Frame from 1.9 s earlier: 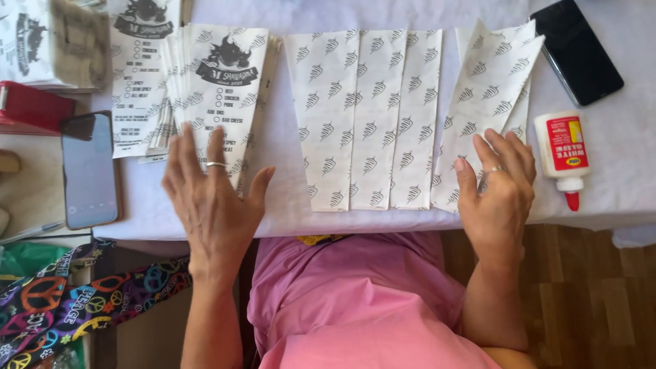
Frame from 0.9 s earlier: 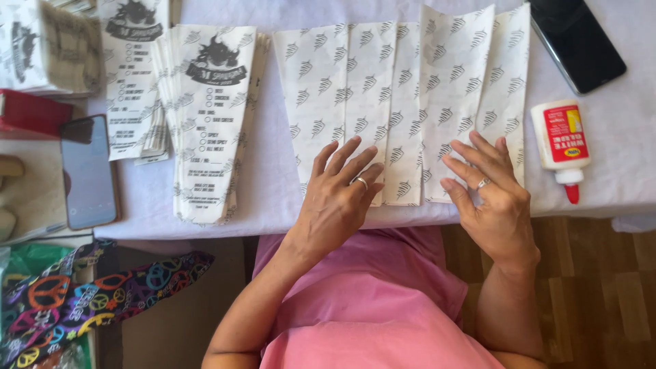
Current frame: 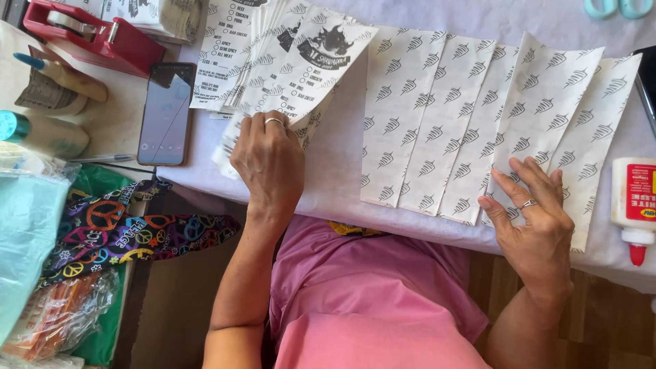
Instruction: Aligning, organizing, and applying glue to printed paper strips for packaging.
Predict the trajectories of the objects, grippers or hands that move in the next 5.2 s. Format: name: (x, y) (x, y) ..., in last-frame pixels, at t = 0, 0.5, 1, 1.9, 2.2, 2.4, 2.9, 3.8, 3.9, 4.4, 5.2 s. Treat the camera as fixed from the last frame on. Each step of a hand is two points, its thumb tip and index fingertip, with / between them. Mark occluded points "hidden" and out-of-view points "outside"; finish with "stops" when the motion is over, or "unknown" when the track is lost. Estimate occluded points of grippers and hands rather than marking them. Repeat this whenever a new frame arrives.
white glue bottle with red cap: (638, 198) (638, 198) (638, 198) (638, 198) (638, 198) (638, 198) (638, 198) (638, 198) (638, 198) (644, 208) (625, 262)
printed shawarma paper wrapper: (309, 87) (366, 79) (343, 95) (352, 102) stops
left hand: (272, 126)/(281, 126) (328, 117)/(327, 97) (344, 142)/(328, 137) (327, 193)/(333, 189) (322, 191)/(332, 188) (330, 194)/(333, 188) (336, 184)/(334, 184) (330, 192)/(350, 184) (341, 194)/(361, 198) (578, 225)/(577, 220) (538, 252)/(560, 210)
right hand: (484, 198)/(497, 174) (488, 196)/(501, 174) (432, 194)/(437, 172) (346, 195)/(350, 193) (345, 195)/(348, 194) (343, 193)/(350, 194) (343, 186)/(352, 191) (371, 192)/(373, 175) (461, 180)/(481, 156) (647, 221)/outside (616, 263)/(650, 263)

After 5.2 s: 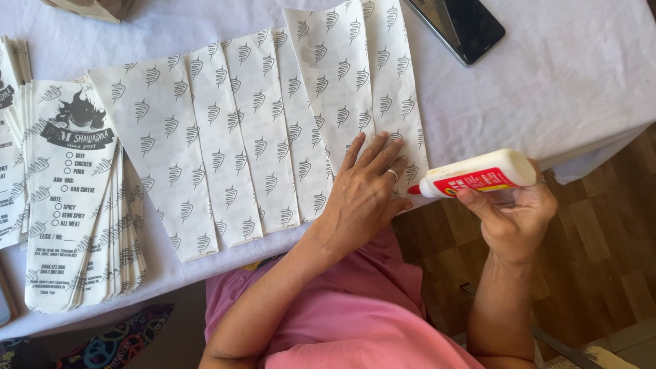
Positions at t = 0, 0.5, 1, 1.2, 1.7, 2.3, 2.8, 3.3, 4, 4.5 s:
white glue bottle with red cap: (480, 175) (477, 175) (504, 178) (483, 176) (493, 175) (509, 175) (441, 181) (450, 183) (456, 181) (455, 168)
white patterned paper wrapper: (341, 98) (341, 98) (341, 98) (341, 98) (341, 98) (341, 98) (341, 98) (341, 98) (341, 98) (320, 114)
left hand: (407, 205)/(403, 162) (406, 206)/(402, 161) (408, 185)/(404, 161) (396, 176)/(405, 163) (383, 172)/(401, 161) (362, 172)/(367, 168) (363, 218)/(358, 186) (363, 209)/(357, 185) (346, 194)/(357, 186) (306, 212)/(303, 209)
right hand: (464, 187)/(489, 173) (461, 186)/(491, 173) (496, 191)/(521, 173) (473, 187)/(498, 178) (485, 187)/(506, 170) (501, 190)/(520, 166) (429, 195)/(453, 186) (434, 196)/(460, 188) (443, 194)/(464, 185) (447, 176)/(462, 174)

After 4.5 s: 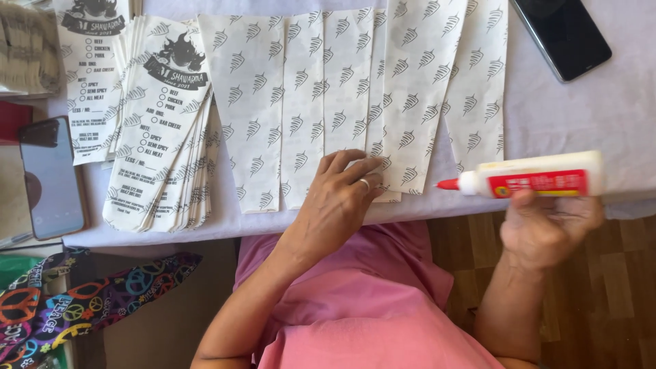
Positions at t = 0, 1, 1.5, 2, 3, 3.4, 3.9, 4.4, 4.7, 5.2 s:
white glue bottle with red cap: (531, 177) (484, 184) (434, 187) (445, 188) (419, 182) (440, 176) (432, 178) (421, 181) (393, 183) (433, 182)
left hand: (381, 186)/(377, 183) (386, 200)/(375, 194) (380, 215)/(378, 189) (365, 191)/(381, 187) (340, 200)/(335, 195) (312, 181)/(322, 180) (351, 193)/(339, 179) (330, 209)/(333, 193) (334, 216)/(333, 191) (333, 200)/(335, 187)
right hand: (528, 181)/(542, 183) (475, 197)/(495, 181) (427, 202)/(454, 183) (433, 198)/(461, 190) (409, 195)/(435, 179) (432, 190)/(454, 165) (424, 191)/(445, 167) (411, 195)/(438, 173) (385, 201)/(410, 179) (423, 195)/(446, 181)

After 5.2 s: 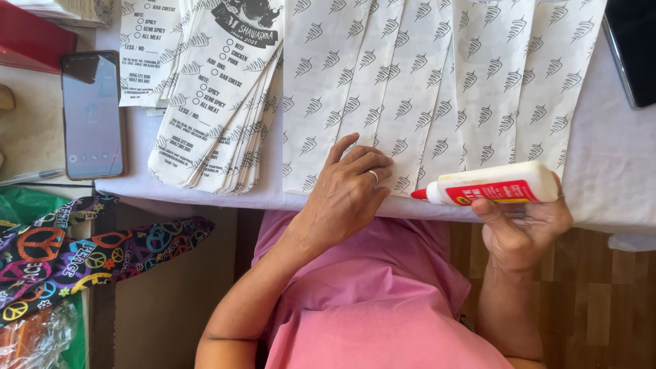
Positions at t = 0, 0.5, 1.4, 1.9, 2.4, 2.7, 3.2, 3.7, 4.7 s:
white glue bottle with red cap: (492, 186) (472, 182) (419, 172) (425, 175) (433, 174) (420, 174) (429, 178) (391, 170) (386, 170)
left hand: (386, 187)/(390, 175) (369, 182)/(390, 172) (344, 200)/(347, 170) (343, 189)/(347, 166) (344, 190)/(347, 166) (342, 179)/(348, 169) (327, 167)/(344, 170) (306, 184)/(301, 177) (298, 194)/(300, 169)
right hand: (479, 197)/(505, 186) (461, 191)/(487, 177) (412, 192)/(442, 167) (418, 185)/(447, 170) (428, 186)/(451, 170) (412, 185)/(441, 174) (423, 196)/(457, 173) (383, 189)/(411, 162) (387, 189)/(413, 163)

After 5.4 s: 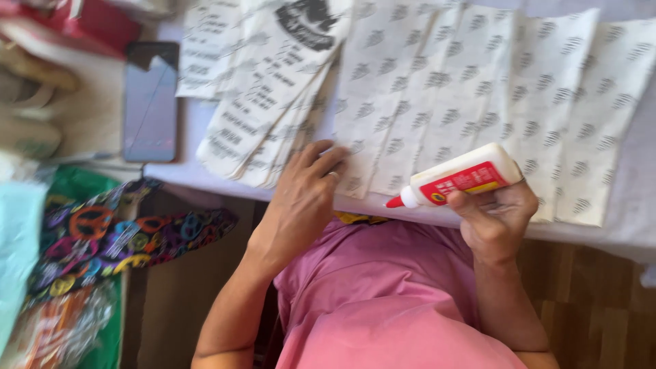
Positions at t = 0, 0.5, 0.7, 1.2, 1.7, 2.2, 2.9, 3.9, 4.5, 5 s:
white glue bottle with red cap: (459, 177) outside outside stops
black smartphone-length patterned paper wrapper: (600, 123) (600, 123) (600, 123) (600, 123) (607, 122) (604, 123) (607, 123) (618, 125) outside outside
white patterned paper wrapper: (541, 115) (541, 115) (541, 115) (541, 115) (541, 115) (541, 115) (541, 115) (541, 115) (549, 103) (559, 116)
left hand: (330, 183)/(346, 173) (388, 153)/(387, 120) (485, 171)/(504, 159) (602, 219)/(619, 208) (602, 227)/(597, 225) (598, 222)/(587, 216) (573, 219)/(573, 211) (567, 214)/(592, 209) (558, 216)/(560, 206) (560, 222)/(544, 222)
right hand: (454, 198)/(480, 170) outside outside (618, 218)/(627, 207) (623, 228)/(624, 231) (622, 221)/(619, 224) (609, 208)/(644, 208) (627, 207)/(643, 207) (583, 219)/(590, 202) (570, 221)/(572, 219)

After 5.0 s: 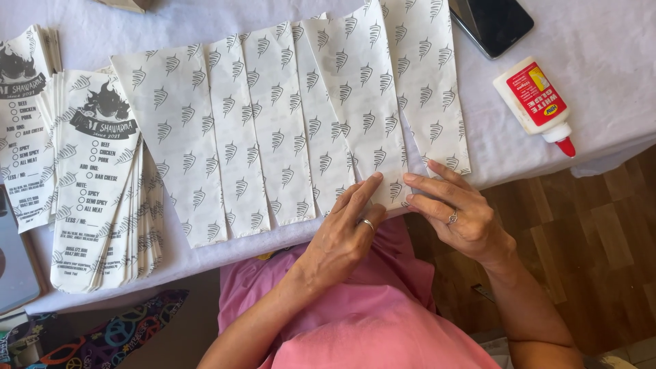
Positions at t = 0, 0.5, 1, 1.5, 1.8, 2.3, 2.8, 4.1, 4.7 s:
white patterned paper wrapper: (363, 107) (360, 107) (362, 107) (361, 104) (362, 107) (361, 110) (372, 96) stops
left hand: (387, 211)/(380, 214) (383, 201)/(374, 205) (379, 203)/(374, 204) (401, 199)/(381, 194) (376, 204)/(373, 200) (354, 217)/(357, 209) (335, 223)/(330, 212) (337, 215)/(333, 218) (353, 210)/(333, 202)
right hand: (407, 201)/(404, 200) (406, 198)/(409, 198) (393, 192)/(405, 179) (401, 190)/(405, 180) (397, 186)/(403, 177) (384, 200)/(373, 187) (351, 215)/(344, 202) (351, 208)/(360, 204) (361, 205)/(357, 199)

